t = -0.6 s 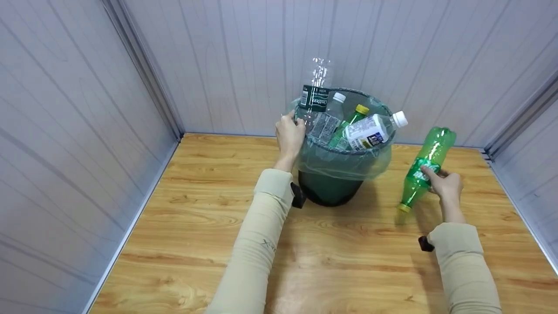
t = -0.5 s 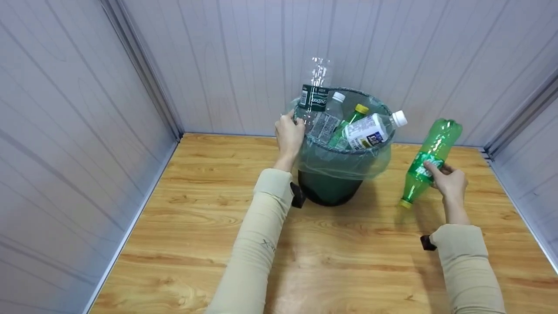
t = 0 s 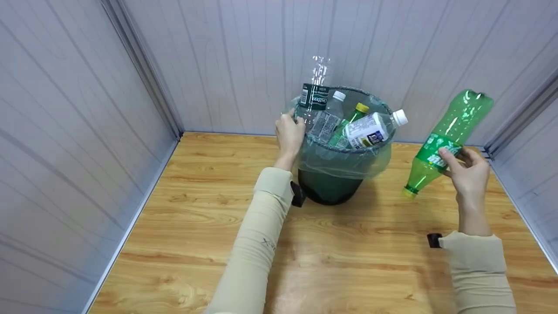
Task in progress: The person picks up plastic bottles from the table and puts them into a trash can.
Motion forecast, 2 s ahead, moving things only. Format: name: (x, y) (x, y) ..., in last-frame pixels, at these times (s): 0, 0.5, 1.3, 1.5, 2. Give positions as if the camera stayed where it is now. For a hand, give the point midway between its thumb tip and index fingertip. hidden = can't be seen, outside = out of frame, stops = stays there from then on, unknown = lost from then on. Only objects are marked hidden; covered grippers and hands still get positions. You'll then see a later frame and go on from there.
large green plastic bottle with yellow cap: (447, 139) (456, 121) (431, 76) (424, 67) hidden
right hand: (444, 147) (450, 134) (420, 93) (412, 84) unknown

